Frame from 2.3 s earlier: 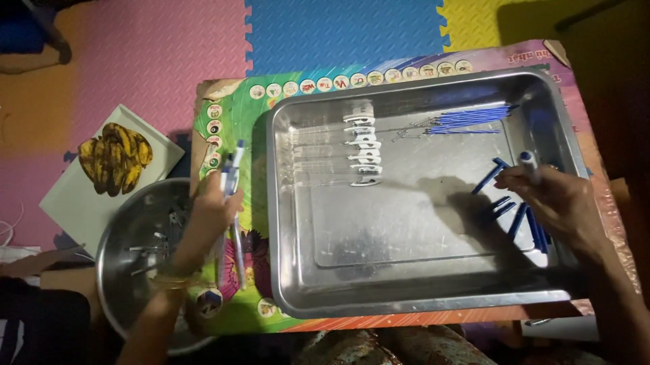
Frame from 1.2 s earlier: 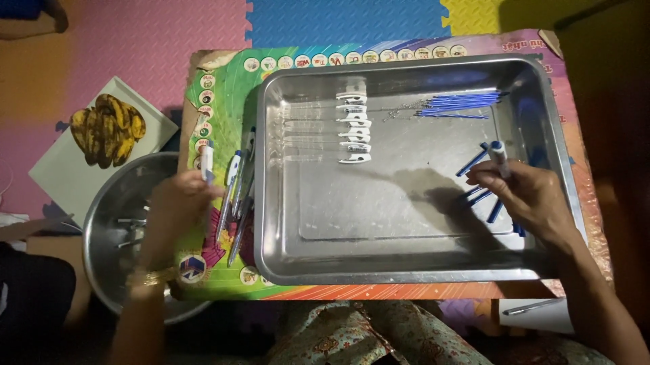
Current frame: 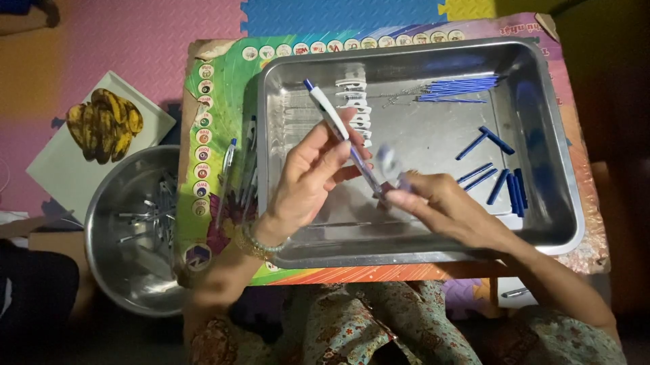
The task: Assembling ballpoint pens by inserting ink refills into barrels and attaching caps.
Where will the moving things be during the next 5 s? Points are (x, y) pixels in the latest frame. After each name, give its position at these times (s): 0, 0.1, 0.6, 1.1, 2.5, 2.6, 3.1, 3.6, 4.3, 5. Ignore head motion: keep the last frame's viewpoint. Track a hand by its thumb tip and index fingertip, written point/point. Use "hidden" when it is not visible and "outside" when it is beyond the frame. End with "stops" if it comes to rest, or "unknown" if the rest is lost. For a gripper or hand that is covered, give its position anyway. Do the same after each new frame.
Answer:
white and blue ballpoint pen: (391, 172) (436, 159) (469, 130) (465, 134) (404, 209) (391, 219) (476, 109) (438, 101) (476, 167) (414, 104)
clear pen barrel with white clip: (344, 140) (347, 143) (362, 153) (364, 156) (359, 163) (359, 164) (361, 166) (364, 182) (313, 161) (329, 126)
left hand: (346, 144)/(354, 111) (345, 140)/(351, 105) (361, 150)/(372, 121) (370, 161)/(372, 137) (368, 166)/(371, 144) (366, 164)/(370, 143) (364, 168)/(374, 155) (368, 180)/(381, 161) (325, 158)/(335, 149) (333, 120)/(341, 130)
right hand: (399, 196)/(394, 207) (425, 169)/(406, 188) (384, 142)/(399, 131) (381, 146)/(391, 139) (373, 176)/(376, 171) (368, 178)/(368, 172) (435, 123)/(412, 127) (401, 136)/(396, 141) (478, 180)/(483, 184) (395, 130)/(386, 126)

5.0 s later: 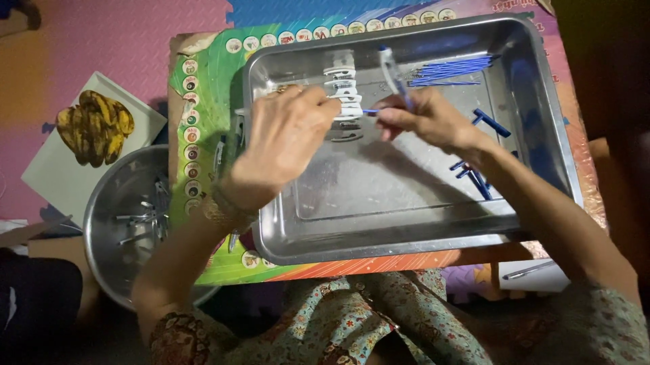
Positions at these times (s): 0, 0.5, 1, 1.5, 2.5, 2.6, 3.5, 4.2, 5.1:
white and blue ballpoint pen: (400, 88) (434, 104) (476, 82) (465, 141) (442, 123) (440, 126) (395, 191) hidden hidden
clear pen barrel with white clip: (315, 115) (288, 120) (312, 138) (319, 134) hidden hidden hidden hidden hidden
clear pen barrel with white clip: (217, 167) (217, 167) (217, 167) (214, 174) (331, 139) (335, 142) (343, 140) (363, 172) (326, 147)
blue ink refill: (364, 113) (394, 104) (442, 85) (447, 80) hidden hidden hidden hidden hidden
blue ink refill: hidden hidden hidden hidden hidden hidden hidden (452, 99) (456, 86)
left hand: (318, 109)/(328, 119) (294, 115)/(291, 122) (316, 143)/(315, 144) (221, 166)/(215, 150) (338, 149)/(349, 121) (344, 148)/(351, 118) (353, 143)/(355, 118) (368, 179)/(384, 156) (328, 135)/(321, 149)
right hand: (383, 116)/(374, 113) (442, 93)/(427, 89) (484, 76)/(465, 67) (466, 137)/(450, 132) (374, 136)/(388, 126) (371, 132)/(386, 126) (365, 153)/(369, 154) (530, 37)/(504, 59) (546, 48)/(542, 46)

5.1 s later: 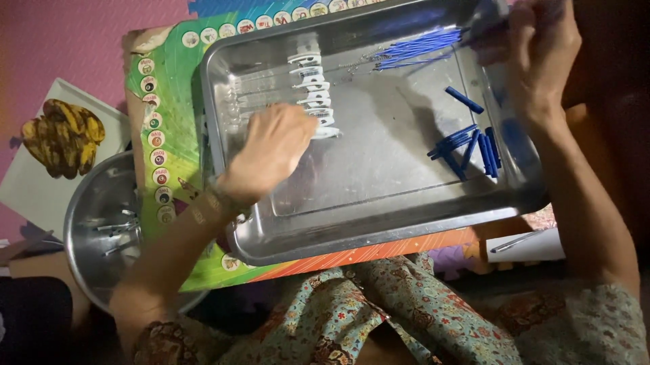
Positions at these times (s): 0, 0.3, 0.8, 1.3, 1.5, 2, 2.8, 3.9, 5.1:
white and blue ballpoint pen: hidden hidden hidden (435, 65) (425, 56) (380, 112) (486, 53) (417, 79) (407, 39)
clear pen barrel with white clip: hidden hidden hidden hidden (204, 195) (208, 185) (153, 128) (319, 115) (339, 141)
blue ink refill: (427, 58) (425, 45) (429, 67) (415, 113) (397, 105) hidden hidden hidden hidden
left hand: (301, 122)/(294, 138) (294, 132)/(304, 131) (336, 146)/(347, 125) (215, 147)/(210, 122) (213, 199)/(200, 175) (213, 193)/(207, 166) (178, 173)/(174, 150) (325, 138)/(322, 99) (344, 142)/(352, 120)
right hand: (518, 8)/(514, 6) outside/(495, 8) (497, 59)/(497, 59) (446, 73)/(445, 61) (443, 56)/(433, 48) (397, 113)/(386, 106) (471, 93)/(462, 111) (337, 111)/(350, 93) (371, 74)/(355, 59)

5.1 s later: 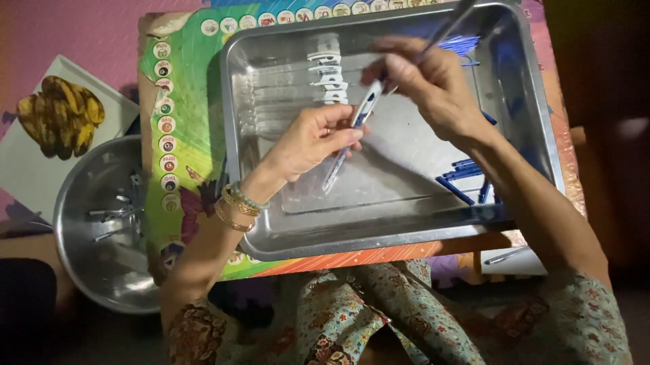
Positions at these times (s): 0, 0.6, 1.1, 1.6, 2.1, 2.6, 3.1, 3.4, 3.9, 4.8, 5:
white and blue ballpoint pen: (435, 39) (460, 29) hidden hidden hidden (565, 18) (560, 38) (477, 105) (452, 138) (491, 119) (488, 128)
clear pen barrel with white clip: (352, 137) (364, 135) (347, 82) (321, 64) (301, 71) (301, 71) hidden hidden hidden hidden hidden
blue ink refill: hidden (412, 83) (450, 59) (454, 56) (459, 54) (436, 74) (397, 80) (405, 65) (440, 61) hidden hidden
left hand: (358, 138)/(367, 117) (370, 141)/(381, 128) (367, 75)/(362, 85) (343, 65)/(338, 73) (318, 140)/(326, 136) (323, 138)/(324, 127) (374, 101)/(371, 104) (373, 69)/(365, 78) (419, 69)/(420, 37) (148, 179)/(140, 165) (206, 178)/(195, 158)
right hand: (394, 71)/(380, 54) (429, 58)/(424, 66) (515, 10)/(506, 22) unknown

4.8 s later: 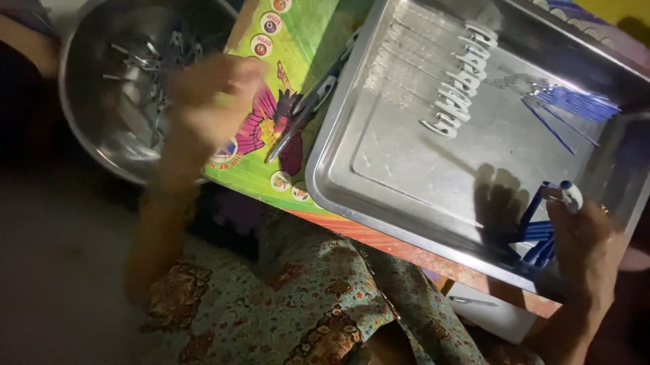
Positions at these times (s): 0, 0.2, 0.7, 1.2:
white and blue ballpoint pen: (303, 120) (303, 120) (291, 119) (372, 98)
left hand: (251, 79)/(253, 60) (287, 108)/(285, 83) (285, 122)/(287, 106) (358, 122)/(378, 99)
right hand: (555, 205)/(564, 208) (546, 210)/(553, 201) (540, 214)/(538, 206) (598, 144)/(582, 120)

